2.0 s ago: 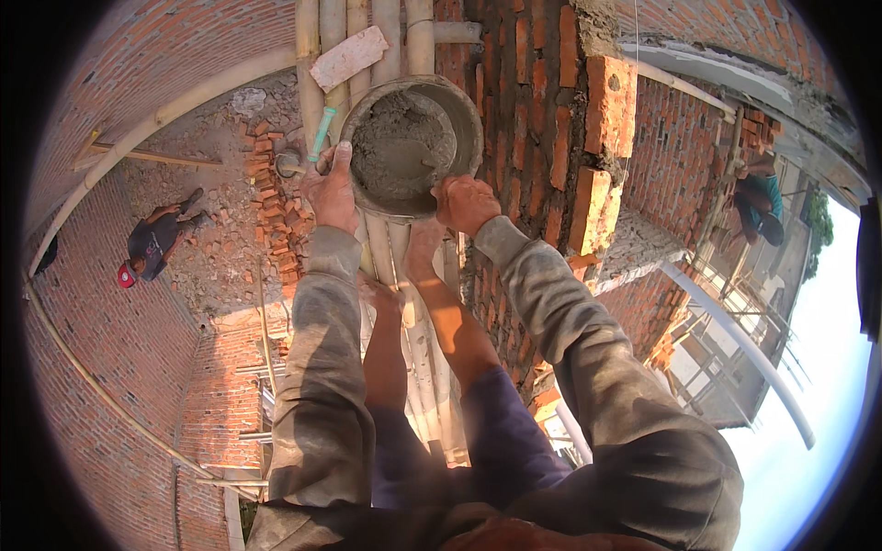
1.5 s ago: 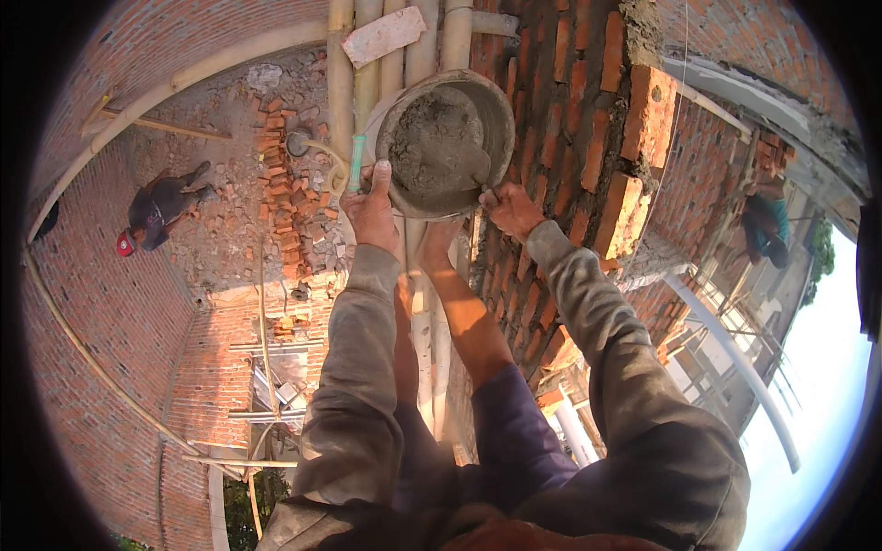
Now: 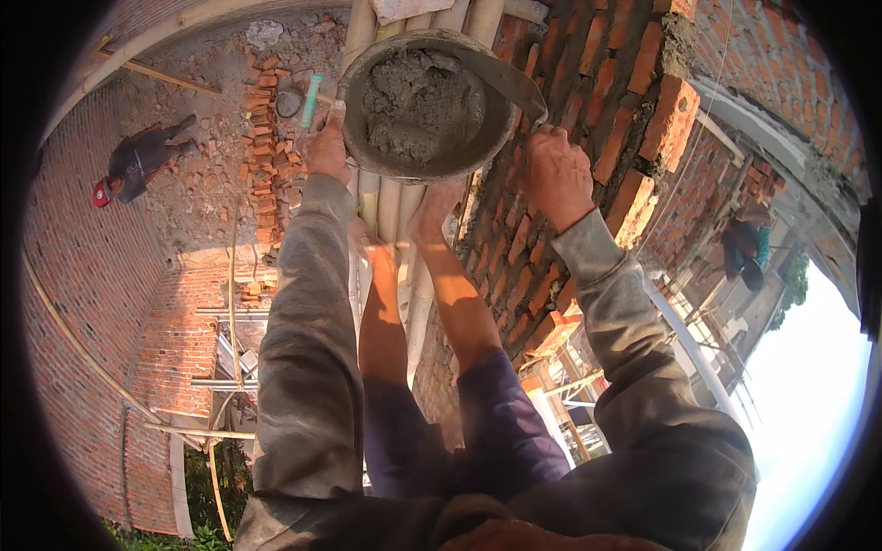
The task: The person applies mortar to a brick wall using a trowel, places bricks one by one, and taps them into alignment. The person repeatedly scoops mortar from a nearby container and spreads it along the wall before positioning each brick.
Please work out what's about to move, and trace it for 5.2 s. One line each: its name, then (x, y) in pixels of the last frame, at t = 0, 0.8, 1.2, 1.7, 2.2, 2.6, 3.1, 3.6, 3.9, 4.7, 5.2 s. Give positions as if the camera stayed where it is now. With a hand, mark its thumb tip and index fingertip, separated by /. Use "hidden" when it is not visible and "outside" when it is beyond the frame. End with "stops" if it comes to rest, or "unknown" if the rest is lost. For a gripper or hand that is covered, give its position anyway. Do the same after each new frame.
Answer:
steel trowel with wooden handle: (510, 85) (476, 156) (446, 154) (456, 146) (465, 153) (467, 184) (742, 168) (742, 57) (710, 73) (422, 155) (483, 93)
round mortar bucket: (426, 106) (450, 111) (444, 111) (455, 114) (429, 111) (408, 111) (421, 108) stops
left hand: (342, 101)/(344, 103) (382, 110)/(376, 117) (372, 109)/(363, 120) (395, 119)/(380, 128) (346, 113)/(344, 119) (323, 120)/(326, 125) (404, 187)/(373, 157) (327, 303)/(303, 279) (358, 310)/(336, 288) (395, 289)/(389, 271) (382, 290)/(378, 279)
right hand: (517, 167)/(520, 157) (485, 197)/(490, 200) (471, 199)/(476, 193) (470, 185)/(477, 191) (480, 193)/(485, 188) (488, 229)/(487, 221) (720, 238)/(710, 220) (713, 74)/(705, 82) (718, 98)/(709, 107) (460, 194)/(466, 185) (492, 139)/(506, 137)

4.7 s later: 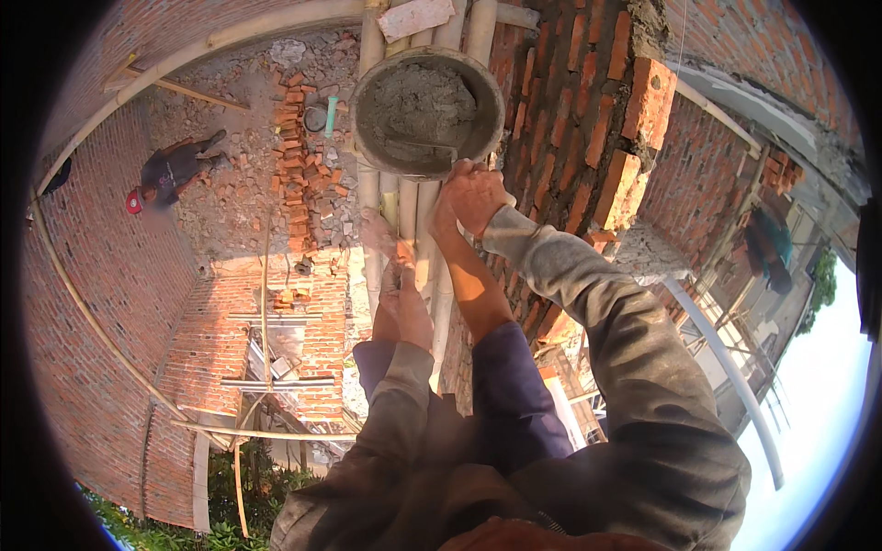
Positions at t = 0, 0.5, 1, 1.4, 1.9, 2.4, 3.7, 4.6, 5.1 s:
steel trowel with wooden handle: (427, 152) (479, 94) (435, 134) (452, 120) (453, 139) (501, 152) outside (724, 22) (652, 19)
left hand: (406, 269)/(402, 255) (396, 273)/(394, 265) (407, 271)/(403, 264) (414, 268)/(410, 260) (412, 259)/(410, 251) (396, 241)/(397, 232) (320, 385)/(312, 373) (329, 394)/(319, 384) (355, 422)/(345, 415)
right hand: (463, 184)/(468, 177) (487, 134)/(500, 132) (453, 158)/(466, 159) (485, 145)/(487, 136) (475, 148)/(488, 145) (537, 198)/(545, 208) outside (758, 104)/(757, 98) (700, 78)/(681, 69)

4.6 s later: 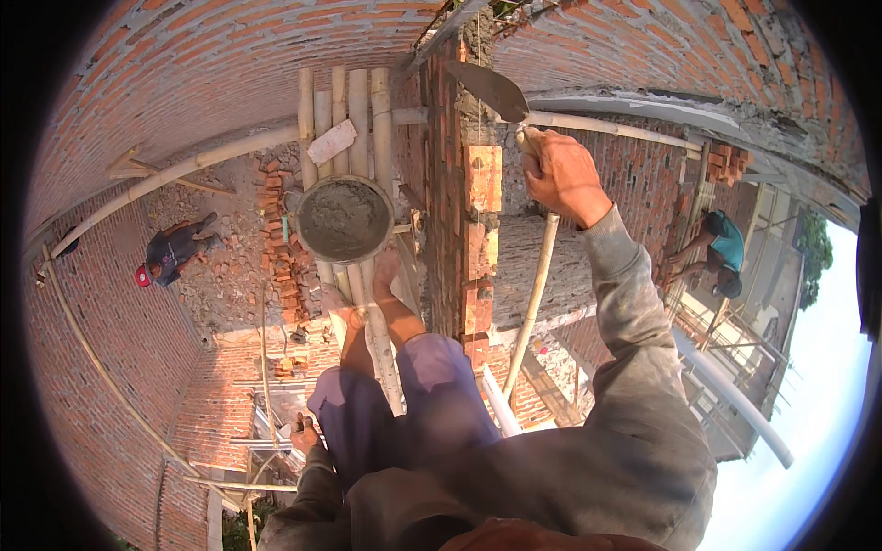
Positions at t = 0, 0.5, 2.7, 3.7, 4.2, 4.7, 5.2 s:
steel trowel with wooden handle: (499, 96) (470, 110) (441, 231) (355, 232) stops
pale red brick: (332, 142) (332, 142) (332, 142) (332, 142) (330, 140) (345, 198) (500, 196)
left hand: (306, 417)/(300, 412) (329, 442)/(323, 438) (291, 377)/(236, 322) (314, 182)/(296, 160) (334, 150)/(326, 126) (334, 224)/(350, 181) (378, 256)/(401, 233)
right hand: (530, 156)/(532, 149) (507, 147)/(494, 145) (476, 242)/(483, 236) (368, 266)/(375, 259) (381, 259)/(388, 249) (349, 243)/(388, 189) (487, 221)/(516, 182)

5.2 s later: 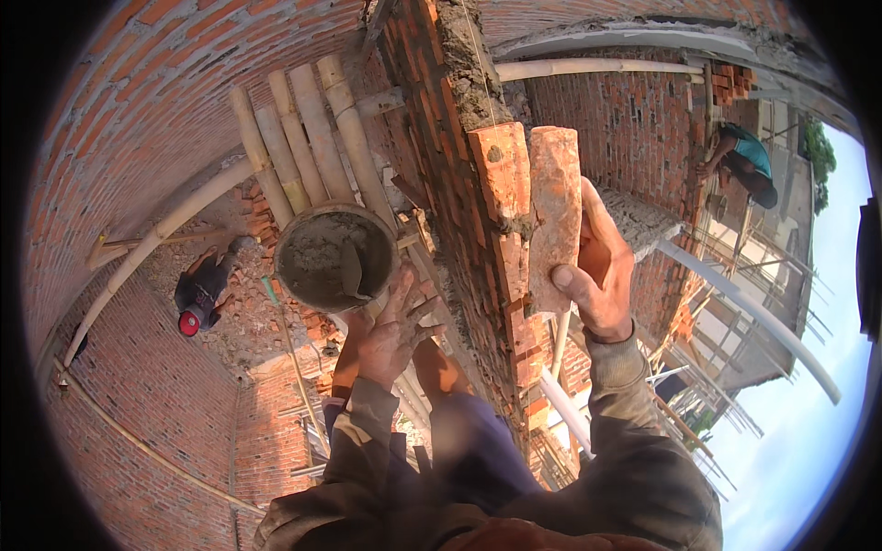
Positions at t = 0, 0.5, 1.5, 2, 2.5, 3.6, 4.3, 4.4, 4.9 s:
steel trowel with wooden handle: (351, 273) (351, 273) (351, 273) (351, 273) hidden (340, 272) (627, 206) (617, 142) (511, 68)
pale red brick: (554, 214) (486, 62) (485, 69) (491, 101) (480, 70) (488, 101) (476, 62) stops
left hand: (391, 325)/(412, 272) (388, 288)/(398, 249) (410, 135)/(385, 113) (468, 73)/(473, 61) (485, 68)/(441, 33) (474, 61)/(472, 49) (472, 83)/(433, 65) (470, 82)/(438, 70) (468, 77)/(460, 74)
right hand: (550, 270)/(568, 182) (476, 86)/(506, 33) (369, 299)/(383, 280) (407, 272)/(420, 250) (482, 115)/(502, 61) (358, 318)/(359, 298) (610, 314)/(589, 281) (591, 236)/(610, 201) (557, 144)/(561, 134)

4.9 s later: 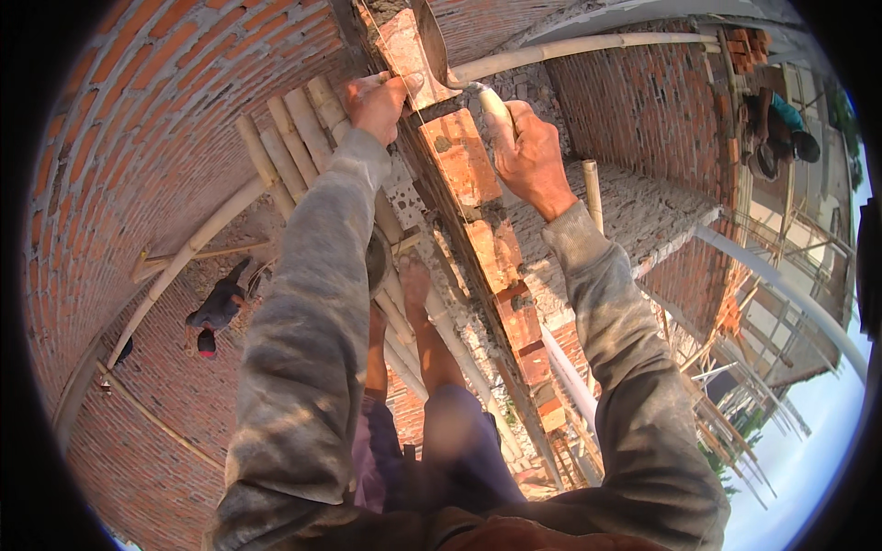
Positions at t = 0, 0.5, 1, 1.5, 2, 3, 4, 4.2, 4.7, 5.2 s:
steel trowel with wooden handle: (438, 58) (433, 48) (484, 35) (348, 85) (388, 114) (554, 148) (432, 35) (449, 72) (520, 104) (530, 59)
left hand: (414, 76)/(410, 75) (415, 78)/(403, 78) (411, 87)/(383, 82) (365, 356)/(358, 346) (374, 346)/(364, 333) (378, 107)/(349, 92) (395, 73)/(365, 36) (398, 70)/(361, 36) (399, 74)/(381, 41) (406, 73)/(376, 40)
right hand: (489, 120)/(496, 110) (474, 103)/(495, 113) (496, 132)/(501, 126) (359, 147)/(369, 141) (387, 176)/(398, 175) (526, 255)/(527, 238) (451, 94)/(453, 87) (465, 132)/(468, 126) (533, 183)/(540, 176) (520, 153)/(532, 136)

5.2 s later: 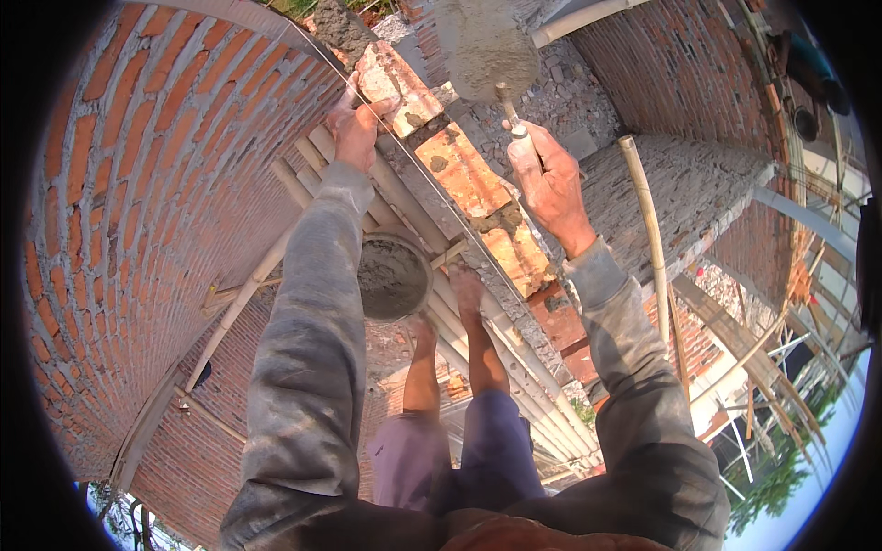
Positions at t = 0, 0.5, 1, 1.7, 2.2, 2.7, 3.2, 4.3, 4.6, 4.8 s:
steel trowel with wooden handle: (493, 58) (425, 57) (391, 70) (417, 68) (344, 124) (407, 147) (405, 216) (406, 108) (394, 83) (394, 95)
round mortar bucket: (389, 277) (389, 277) (389, 277) (389, 277) (389, 277) (380, 276) (381, 272) (411, 288) stops
left hand: (391, 101)/(360, 76) (391, 104)/(386, 102) (395, 102)/(392, 100) (397, 107)/(386, 109) (354, 293)/(323, 299) (360, 283)/(332, 290) (352, 289)/(330, 283) (378, 90)/(372, 79) (385, 81)/(383, 79) (386, 76)/(383, 70)
right hand: (510, 157)/(520, 136) (457, 148)/(467, 135) (445, 133)/(465, 136) (461, 148)/(472, 147) (376, 184)/(385, 179) (425, 200)/(434, 198) (426, 253)/(432, 256) (480, 143)/(475, 105) (471, 126)/(462, 83) (469, 125)/(464, 86)

